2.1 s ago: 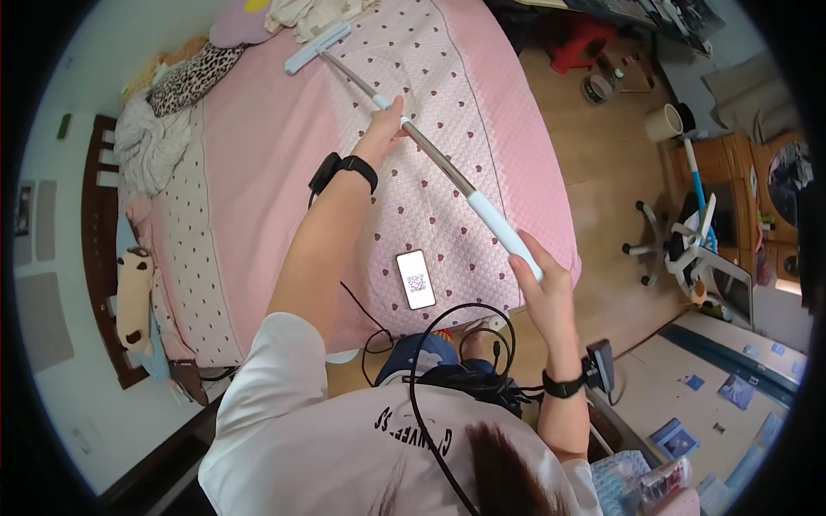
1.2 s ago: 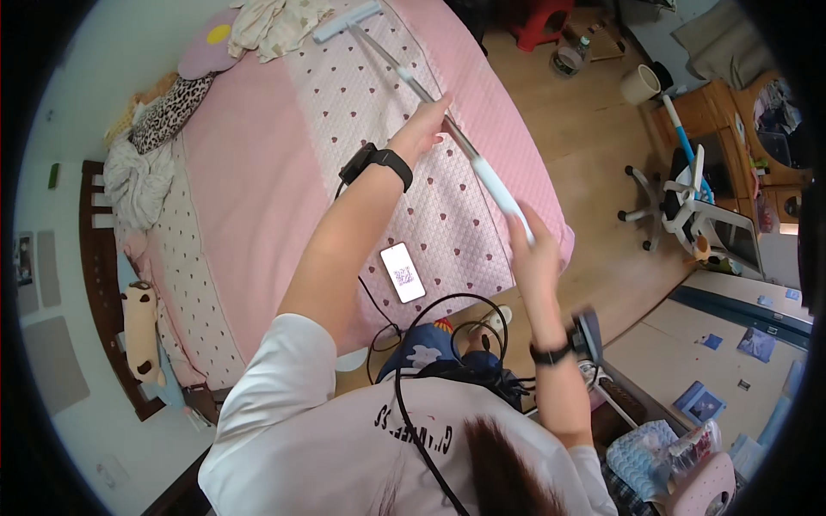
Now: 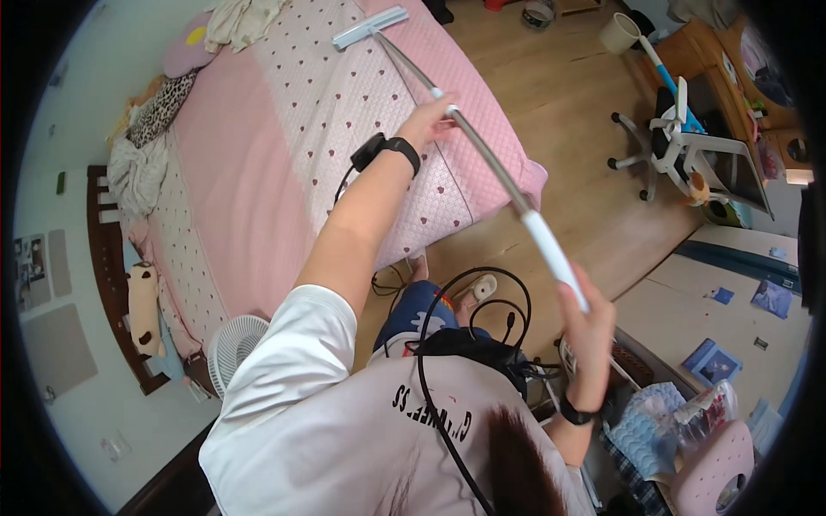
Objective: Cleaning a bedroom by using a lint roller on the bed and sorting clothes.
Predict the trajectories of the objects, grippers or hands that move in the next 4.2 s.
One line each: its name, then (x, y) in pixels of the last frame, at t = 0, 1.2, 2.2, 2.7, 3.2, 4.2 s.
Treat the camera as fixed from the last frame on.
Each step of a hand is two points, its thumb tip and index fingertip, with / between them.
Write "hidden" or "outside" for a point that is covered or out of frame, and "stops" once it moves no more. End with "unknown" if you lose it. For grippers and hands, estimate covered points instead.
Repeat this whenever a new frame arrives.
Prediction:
long-handled lint roller: (441, 98) (436, 140) (444, 188) (431, 170) (501, 200) (634, 170)
smartphone: hidden (352, 204) (296, 263) (287, 254) stops
left hand: (448, 93)/(450, 109) (378, 209)/(348, 215) (315, 262)/(296, 279) (306, 248)/(292, 270) (388, 195)/(375, 171) (555, 145)/(548, 145)
right hand: (563, 287)/(571, 269) (507, 215)/(511, 195) (505, 266)/(508, 250) (514, 220)/(512, 199) (622, 234)/(614, 207) (721, 221)/(713, 202)

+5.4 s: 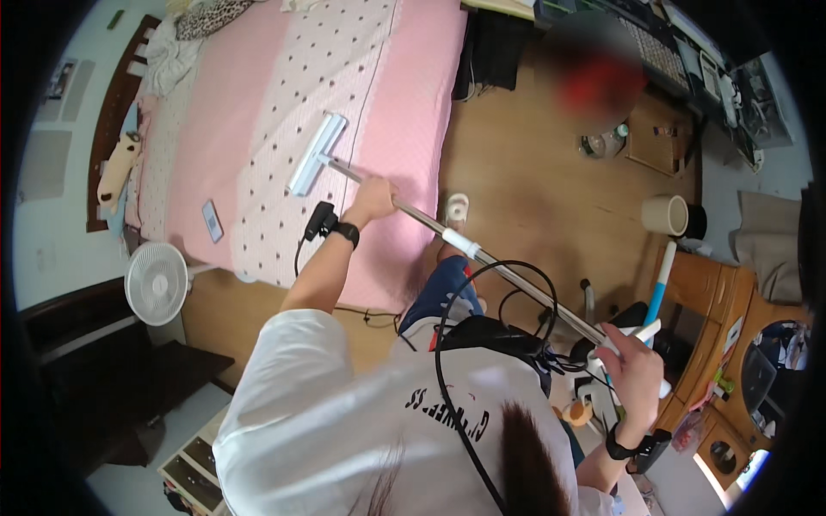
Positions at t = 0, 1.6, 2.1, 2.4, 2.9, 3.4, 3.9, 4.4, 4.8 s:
long-handled lint roller: (461, 243) outside (543, 104) (536, 82) outside (331, 10) outside (320, 64) (364, 14)
left hand: (400, 200)/(396, 200) (394, 109)/(365, 87) (418, 488)/(416, 491) (423, 473)/(426, 475) (316, 117)/(342, 119) (188, 199)/(215, 163) (305, 3)/(306, 3) (120, 273)/(135, 267) (232, 150)/(234, 147)
right hand: (607, 353)/(617, 330) (502, 59)/(505, 53) (629, 194)/(623, 169) (622, 184)/(614, 163) (350, 53)/(348, 64) (332, 32)/(332, 39) outside (342, 47)/(344, 54) (383, 12)/(381, 14)

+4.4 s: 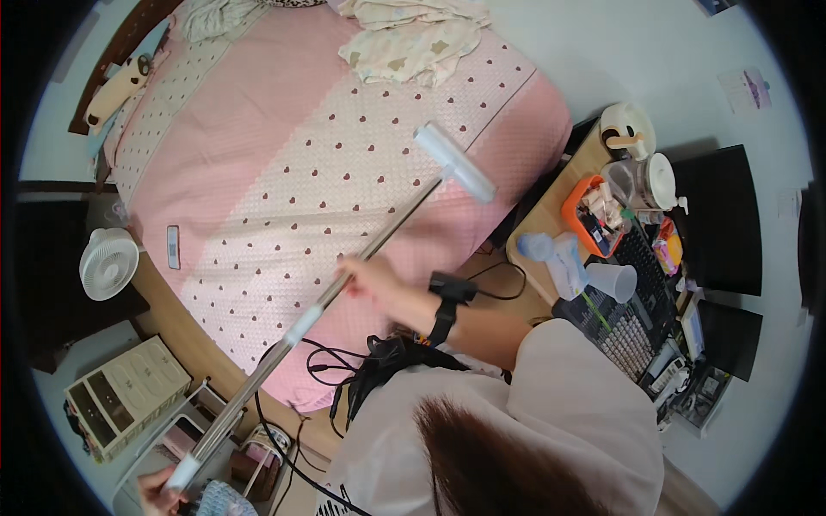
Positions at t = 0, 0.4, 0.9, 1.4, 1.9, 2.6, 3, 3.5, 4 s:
long-handled lint roller: (303, 324) (385, 242) (311, 332) (457, 178) (302, 370) (305, 391) (349, 257) (305, 414) (351, 213)
left hand: (170, 494)/(168, 479) (214, 406)/(211, 381) (179, 491)/(167, 472) (311, 343)/(308, 323) outside/(226, 505) outside (305, 439)/(299, 423) outside (298, 413)/(299, 394)
right hand: (341, 261)/(341, 269) (420, 198)/(415, 202) (350, 264)/(345, 276) (468, 151)/(464, 160) (329, 291)/(335, 292) (319, 327)/(332, 318) (363, 193)/(372, 202) (304, 361)/(316, 366) (376, 149)/(382, 156)

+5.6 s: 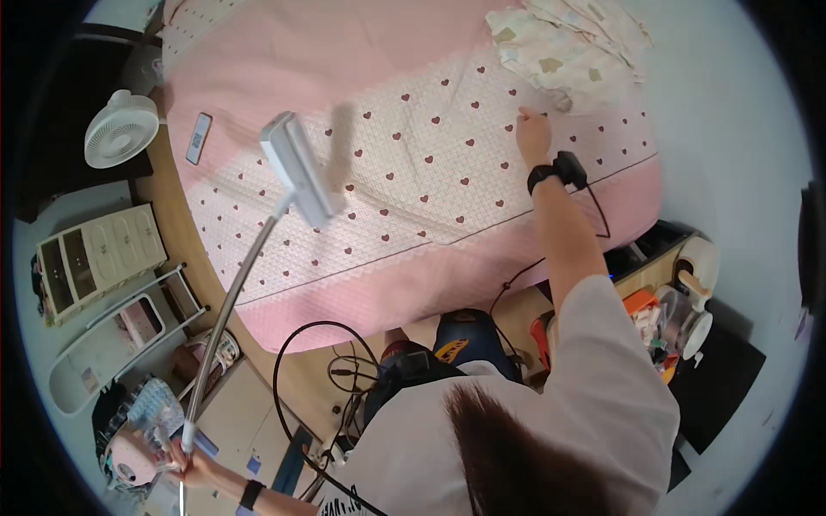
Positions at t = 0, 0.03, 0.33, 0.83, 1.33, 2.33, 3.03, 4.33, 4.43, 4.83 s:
long-handled lint roller: (190, 432) (189, 438) (199, 453) (206, 464) (213, 506) (346, 285) (319, 283) (152, 334) (119, 366) (129, 505)
left hand: (165, 464)/(173, 461) (167, 479)/(170, 470) (172, 490)/(181, 490) (174, 494)/(192, 499) outside (342, 242)/(337, 241) (306, 253)/(297, 256) (158, 338)/(174, 344) (132, 355)/(152, 363) (114, 433)/(131, 435)
right hand: (515, 119)/(515, 112) (518, 116)/(519, 109) (509, 112)/(510, 106) (376, 196)/(375, 199) (306, 240)/(304, 215) unknown

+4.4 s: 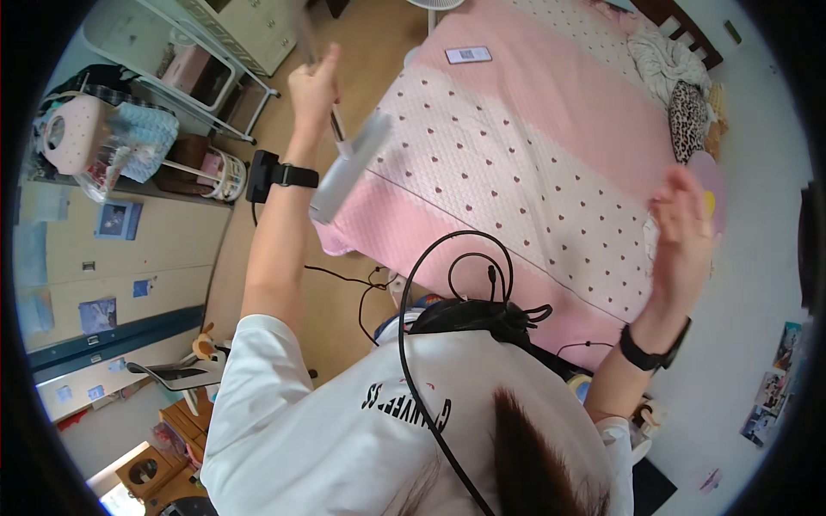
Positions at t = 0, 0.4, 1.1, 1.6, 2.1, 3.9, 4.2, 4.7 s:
long-handled lint roller: (305, 32) (66, 85) (102, 179) (106, 219) (106, 206) (83, 215) (85, 197) (66, 164)
white sticky lint sheet: hidden hidden hidden hidden hidden (522, 195) (509, 184) (561, 131)
left hand: (340, 50)/(333, 83) (205, 28)/(222, 64) (464, 114)/(450, 73) (494, 134)/(471, 96) (482, 149)/(434, 87) (494, 142)/(461, 95) (496, 153)/(462, 106) (453, 148)/(428, 106)
right hand: (680, 197)/(677, 171) (505, 181)/(518, 156) (482, 218)/(496, 163) (506, 216)/(512, 173) (499, 230)/(501, 193) (558, 199)/(552, 193) (515, 194)/(513, 186) (645, 197)/(643, 197)

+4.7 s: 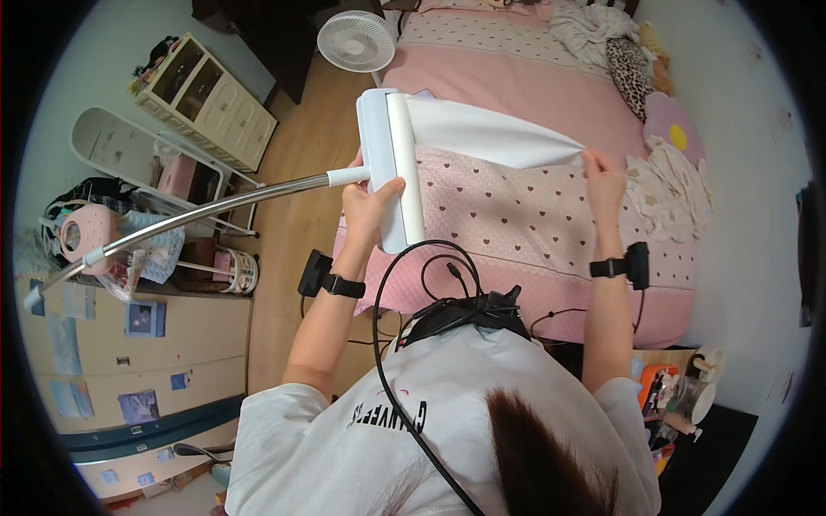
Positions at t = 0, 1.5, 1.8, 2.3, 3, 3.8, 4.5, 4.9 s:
long-handled lint roller: (94, 257) (381, 224) stops
white sticky lint sheet: (490, 134) (601, 179) (535, 162) (413, 184) (302, 232) hidden hidden hidden
left hand: (399, 180)/(372, 156) (527, 166)/(530, 177) (512, 165)/(516, 165) (436, 195)/(440, 196) (297, 221)/(293, 211) (199, 327)/(205, 315) (162, 264)/(171, 247) (165, 219)/(181, 210)
right hand: (586, 153)/(587, 155) (677, 204)/(674, 206) (606, 180)/(606, 182) (421, 180)/(427, 167) (318, 230)/(321, 235) (194, 349)/(184, 334) (158, 278)/(154, 266) (190, 180)/(194, 190)

